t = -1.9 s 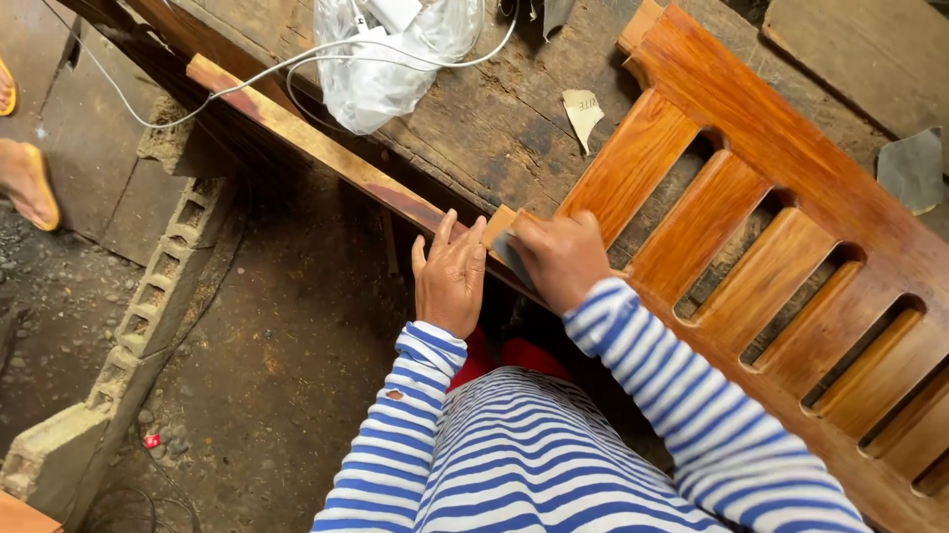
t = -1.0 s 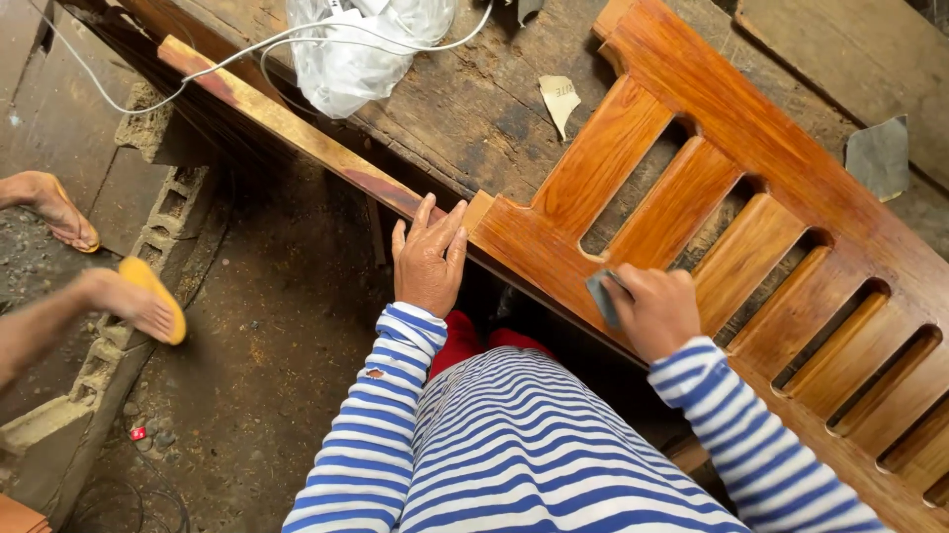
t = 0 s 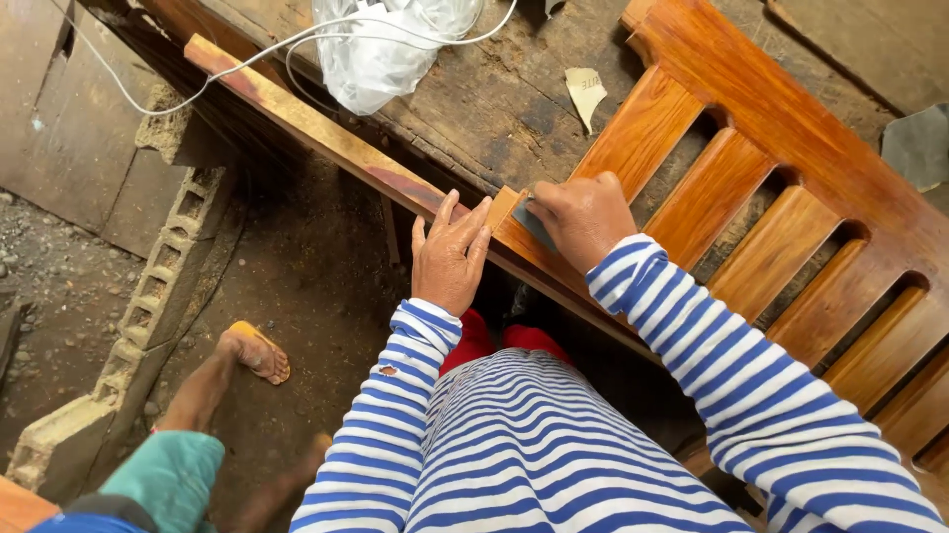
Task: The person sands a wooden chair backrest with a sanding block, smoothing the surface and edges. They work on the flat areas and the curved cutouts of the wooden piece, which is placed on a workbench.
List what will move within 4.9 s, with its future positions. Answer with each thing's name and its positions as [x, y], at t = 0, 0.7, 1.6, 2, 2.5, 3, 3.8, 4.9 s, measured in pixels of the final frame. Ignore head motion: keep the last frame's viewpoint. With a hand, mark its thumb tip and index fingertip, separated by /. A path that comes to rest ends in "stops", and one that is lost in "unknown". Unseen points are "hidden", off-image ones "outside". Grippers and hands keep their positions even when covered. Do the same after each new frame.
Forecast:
small grey sandpaper piece: [534, 224] [546, 228] [550, 264] [628, 323] [539, 288] [604, 266] [596, 293] [710, 359]
left hand: [487, 229]/[491, 198] [489, 232]/[492, 200] [487, 230]/[489, 199] [487, 233]/[489, 200] [525, 267]/[521, 228] [586, 269]/[604, 260] [589, 309]/[610, 291] [694, 374]/[721, 380]
right hand: [532, 210]/[549, 211] [545, 212]/[562, 217] [549, 249]/[561, 253] [628, 303]/[643, 325] [547, 271]/[551, 280] [684, 334]/[676, 326] [857, 399]/[867, 399] [823, 396]/[840, 397]

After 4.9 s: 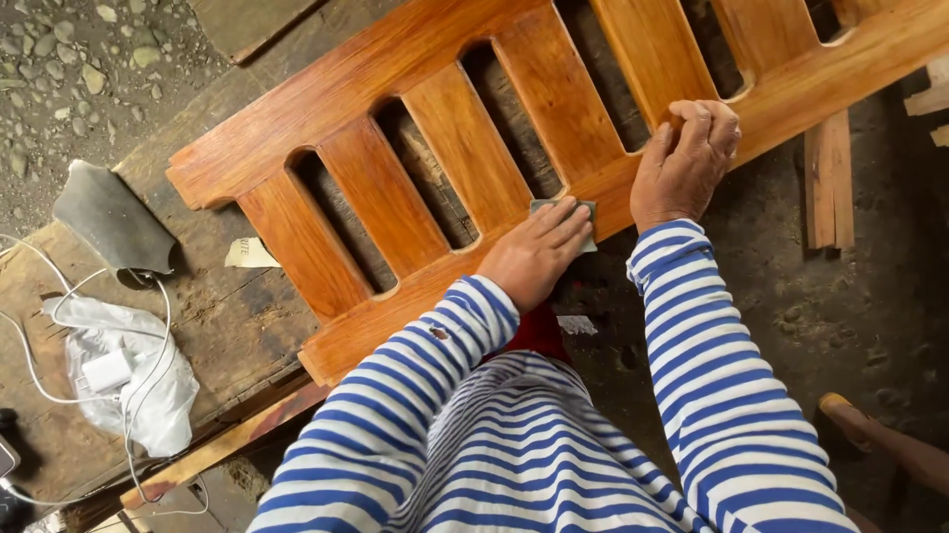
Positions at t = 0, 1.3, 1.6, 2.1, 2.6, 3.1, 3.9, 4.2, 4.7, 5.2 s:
small grey sandpaper piece: [565, 225] [473, 276] [443, 295] [487, 258] [489, 263] [387, 331] [373, 333] [456, 301] [567, 233] [664, 180]
left hand: [572, 249]/[592, 224] [484, 297]/[499, 268] [456, 316]/[467, 288] [497, 278]/[509, 252] [497, 284]/[514, 255] [400, 348]/[413, 320] [383, 354]/[395, 328] [472, 323]/[486, 300] [577, 259]/[595, 232] [671, 204]/[688, 177]
right hand: [665, 128]/[673, 113] [661, 131]/[670, 118] [660, 133]/[668, 121] [655, 135]/[666, 122] [657, 131]/[670, 118] [658, 132]/[671, 118] [665, 130]/[677, 114] [675, 128]/[682, 107] [824, 70]/[821, 55] [883, 40]/outside

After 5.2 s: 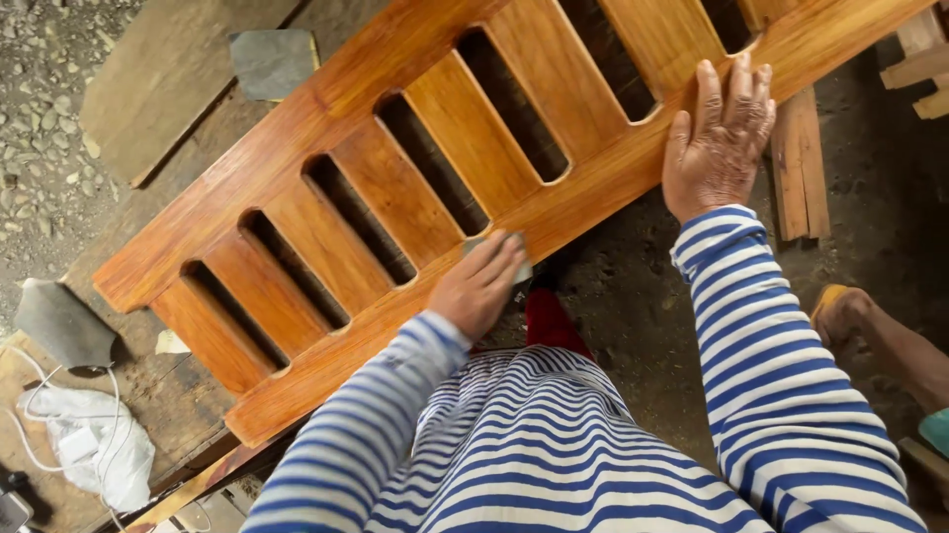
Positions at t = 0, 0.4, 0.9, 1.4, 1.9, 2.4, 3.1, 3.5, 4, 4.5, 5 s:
small grey sandpaper piece: [500, 259] [505, 264] [568, 215] [448, 315] [587, 175] [520, 236] [492, 297] [424, 330] [401, 325] [486, 276] [369, 344]
left hand: [507, 281]/[523, 253] [503, 281]/[527, 254] [588, 240]/[596, 231] [473, 335]/[473, 311] [626, 197]/[618, 165] [498, 215]/[515, 221] [485, 340]/[488, 297] [432, 349]/[439, 317] [428, 337]/[420, 314] [503, 293]/[509, 269] [392, 354]/[390, 336]
right hand: [686, 114]/[706, 63] [679, 116]/[705, 62] [674, 115]/[706, 57] [668, 123]/[702, 64] [670, 124]/[700, 66] [609, 216]/[597, 202] [516, 271]/[517, 294] [485, 291]/[479, 302] [644, 195]/[624, 212] [642, 150]/[641, 133] [592, 131]/[619, 90]

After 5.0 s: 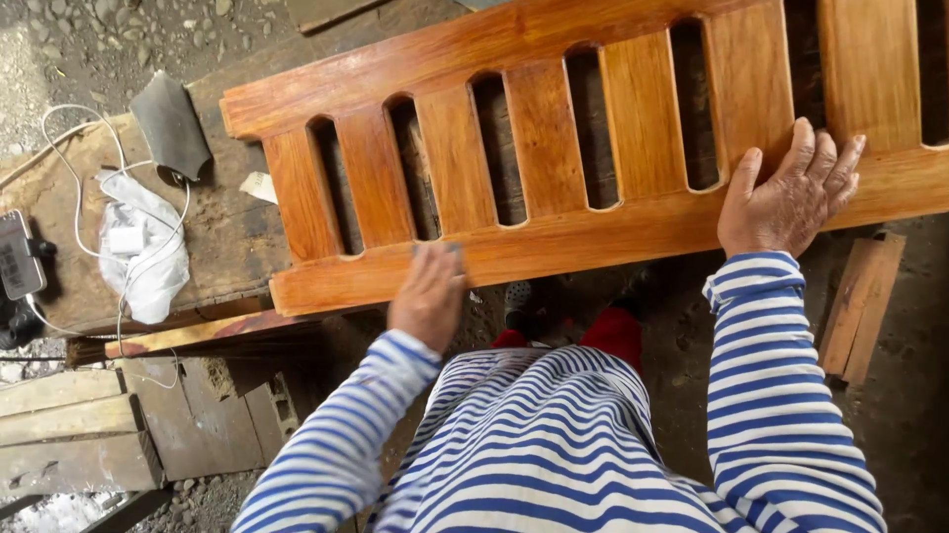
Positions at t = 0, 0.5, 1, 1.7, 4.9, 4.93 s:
small grey sandpaper piece: [440, 262] [412, 268] [442, 248] [276, 301] [667, 235] [695, 231]
left hand: [458, 281]/[462, 264] [422, 278]/[436, 273] [465, 263]/[474, 273] [285, 316]/[275, 306] [674, 259]/[679, 235] [699, 257]/[708, 237]

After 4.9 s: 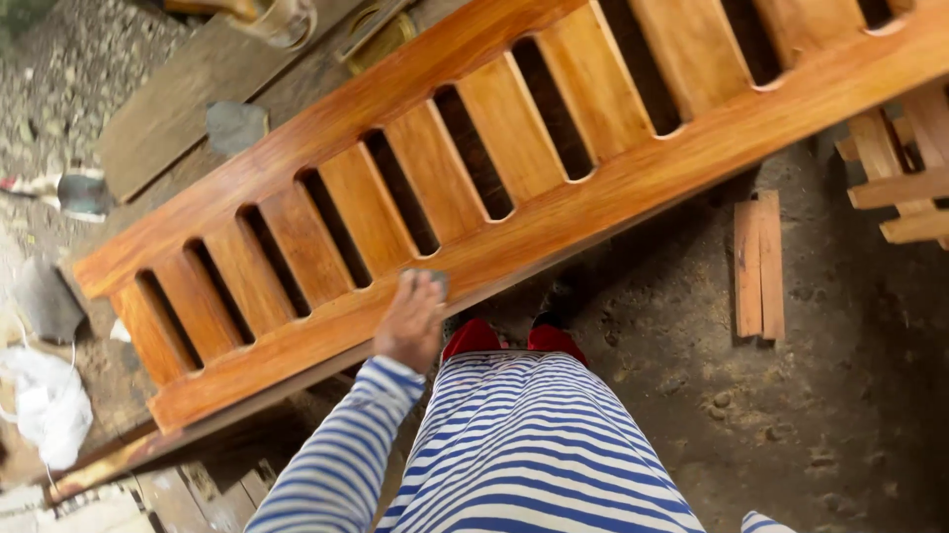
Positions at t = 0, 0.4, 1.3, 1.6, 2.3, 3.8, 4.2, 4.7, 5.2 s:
small grey sandpaper piece: [429, 287] [662, 150] [361, 321] [358, 331] [403, 293] [390, 295] [405, 273] [359, 265] [316, 257]
left hand: [441, 306]/[439, 290] [668, 178]/[678, 150] [346, 306]/[370, 298] [343, 300]/[364, 298] [289, 313]/[284, 290] [288, 308]/[290, 289] stops

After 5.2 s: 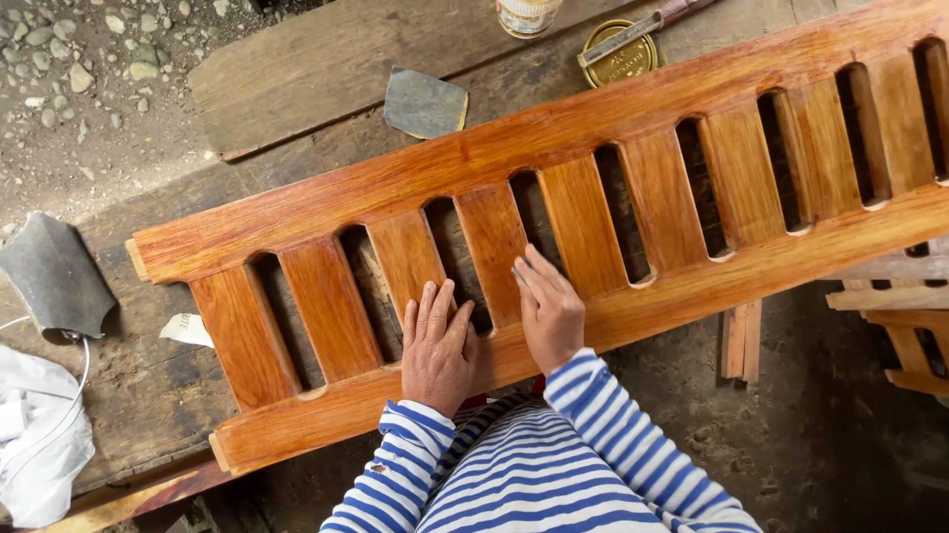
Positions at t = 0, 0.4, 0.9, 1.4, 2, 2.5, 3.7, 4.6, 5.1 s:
small grey sandpaper piece: [522, 272] [514, 216] [592, 316] [654, 331] [648, 328] [609, 330] [651, 355] [755, 336] [581, 229]
left hand: [468, 326]/[471, 304] [472, 330]/[474, 305] [533, 345]/[527, 292] [520, 179]/[514, 105] [509, 173]/[497, 132] [442, 224]/[412, 172] [564, 299]/[571, 259] [674, 294]/[666, 288] [574, 220]/[577, 222]
right hand: [520, 278]/[516, 258] [507, 221]/[505, 203] [599, 316]/[599, 305] [667, 332]/[662, 326] [662, 325]/[651, 333] [626, 323]/[621, 317] [669, 350]/[668, 345] [775, 325]/[774, 313] [734, 316]/[722, 319]

